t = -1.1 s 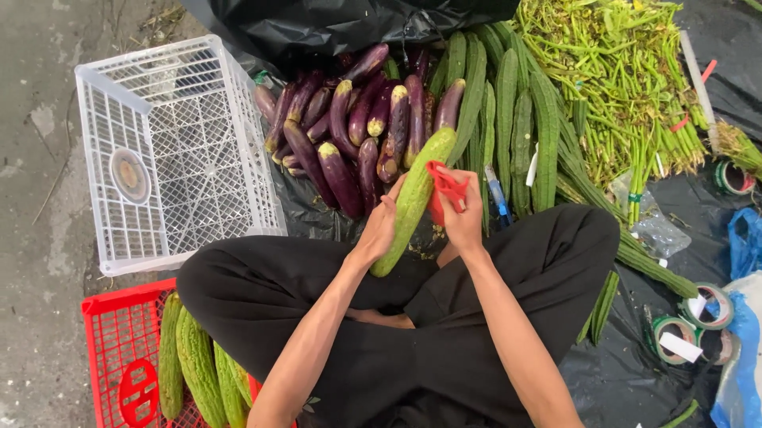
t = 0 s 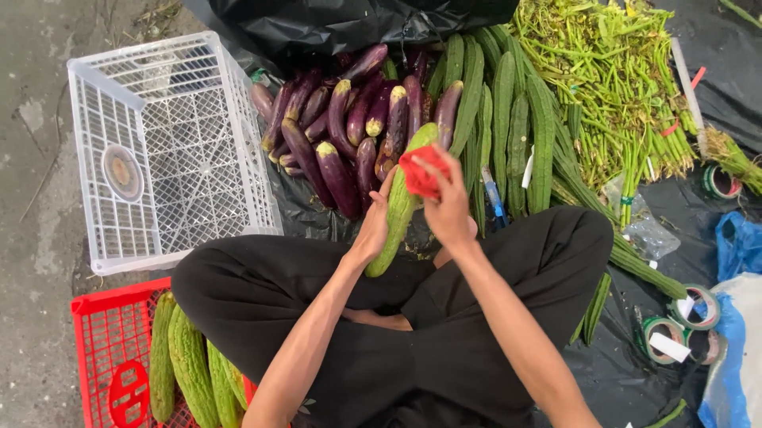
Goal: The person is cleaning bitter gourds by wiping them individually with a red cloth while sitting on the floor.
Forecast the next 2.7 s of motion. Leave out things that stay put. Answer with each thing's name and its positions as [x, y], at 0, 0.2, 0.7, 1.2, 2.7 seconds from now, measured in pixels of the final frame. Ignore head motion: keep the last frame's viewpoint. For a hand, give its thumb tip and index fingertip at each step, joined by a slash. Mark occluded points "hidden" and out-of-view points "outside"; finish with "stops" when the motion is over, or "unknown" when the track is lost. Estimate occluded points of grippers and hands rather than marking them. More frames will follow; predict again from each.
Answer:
red cloth: [423, 171] [410, 192] [439, 183] [415, 209] [424, 200]
left hand: [369, 185]/[396, 164] [365, 188]/[387, 163] [373, 186]/[400, 167] [389, 183]/[379, 156] [384, 186]/[397, 171]
right hand: [422, 179]/[412, 157] [417, 203]/[400, 185] [434, 178]/[434, 161] [409, 211]/[406, 192] [421, 200]/[412, 181]

